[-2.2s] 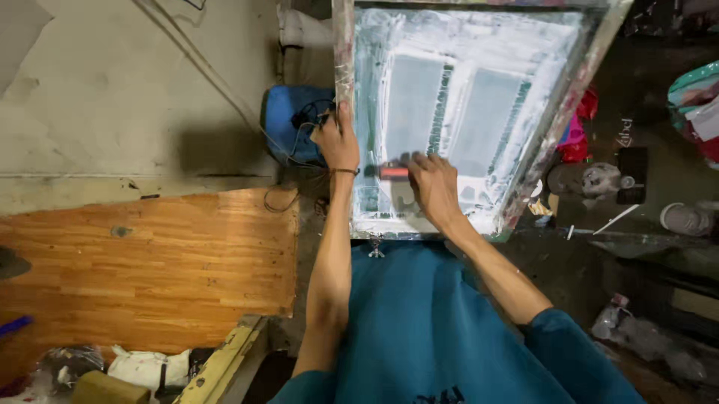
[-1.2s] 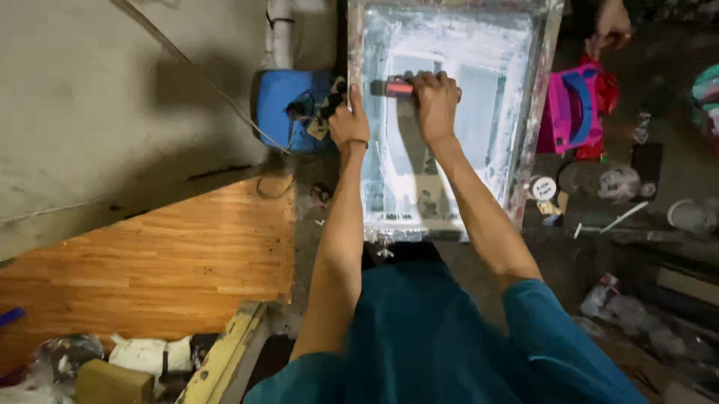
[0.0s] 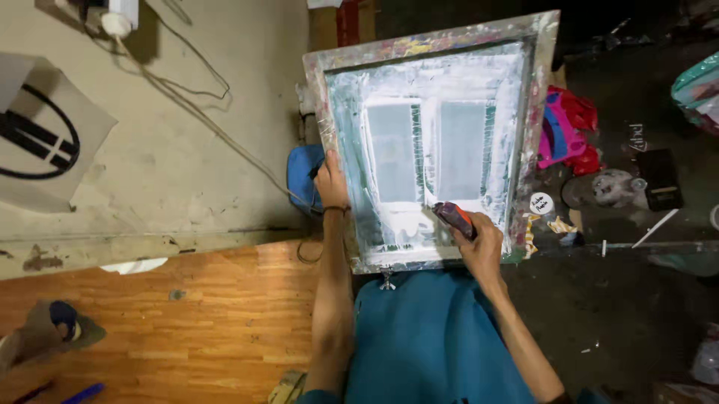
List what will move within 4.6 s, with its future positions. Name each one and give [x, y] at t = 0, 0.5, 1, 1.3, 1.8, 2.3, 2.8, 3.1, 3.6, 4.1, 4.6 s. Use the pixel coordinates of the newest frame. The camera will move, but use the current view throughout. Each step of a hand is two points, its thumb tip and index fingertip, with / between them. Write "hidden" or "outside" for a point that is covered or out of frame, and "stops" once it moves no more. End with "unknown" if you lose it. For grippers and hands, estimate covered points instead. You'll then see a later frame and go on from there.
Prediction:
red-handled squeegee: [461, 222] [471, 225] [478, 221] [477, 203] [501, 81] [383, 99] [412, 95] [475, 93] [482, 195] [473, 96] [459, 207]
right hand: [451, 236]/[459, 223] [460, 237]/[470, 233] [468, 231]/[477, 227] [470, 211]/[480, 209] [493, 106]/[507, 87] [369, 109]/[360, 105] [400, 113]/[400, 108] [464, 106]/[456, 96] [478, 204]/[469, 192] [469, 113]/[461, 91] [457, 217]/[448, 205]

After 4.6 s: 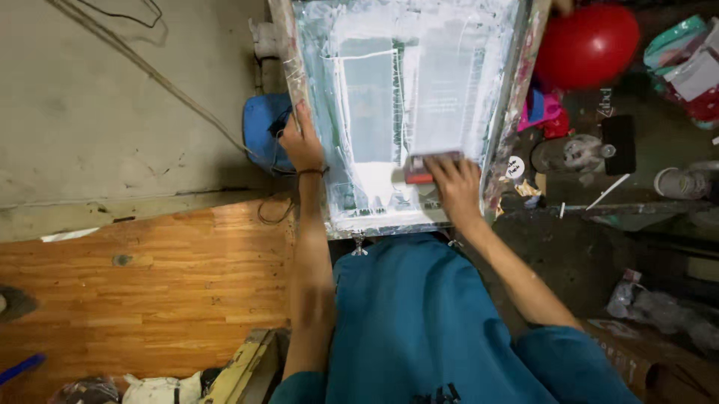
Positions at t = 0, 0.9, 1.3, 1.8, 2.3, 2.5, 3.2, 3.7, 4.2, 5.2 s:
red-handled squeegee: [438, 169] [440, 69] [432, 172] [381, 197] [374, 96] [379, 68] [370, 129] [420, 191] [433, 168] [363, 46]
paint-stained screen printing frame: [404, 110] [396, 112] [396, 113] [423, 124] [426, 129] [421, 118] [397, 107] [411, 112] stops
left hand: [298, 110]/[309, 111] [315, 96]/[320, 105] [316, 98]/[306, 83] [300, 131]/[309, 133] [299, 144]/[308, 143] [304, 129]/[311, 131] [313, 92]/[321, 116] [300, 110]/[311, 120] [295, 127]/[305, 125] [297, 126]/[312, 127]
right hand: [435, 180]/[427, 168] [434, 71]/[425, 61] [431, 177]/[422, 171] [382, 207]/[374, 199] [382, 101]/[354, 81] [392, 79]/[361, 51] [371, 134]/[365, 129] [415, 209]/[409, 188] [424, 184]/[434, 170] [379, 69]/[369, 41]

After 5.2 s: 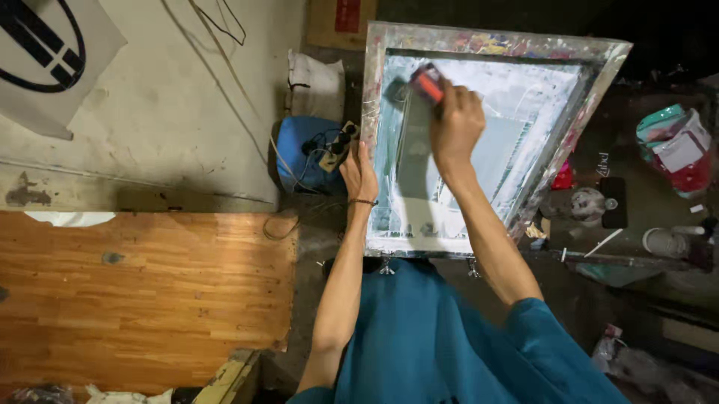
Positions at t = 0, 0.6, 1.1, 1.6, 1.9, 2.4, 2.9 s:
red-handled squeegee: [437, 91] [387, 153] [426, 216] [439, 124] [411, 137] [433, 200] [420, 176]
right hand: [445, 111]/[445, 87] [382, 173]/[396, 154] [418, 232]/[431, 225] [442, 134]/[427, 106] [403, 144]/[398, 134] [435, 203]/[434, 203] [419, 187]/[414, 177]

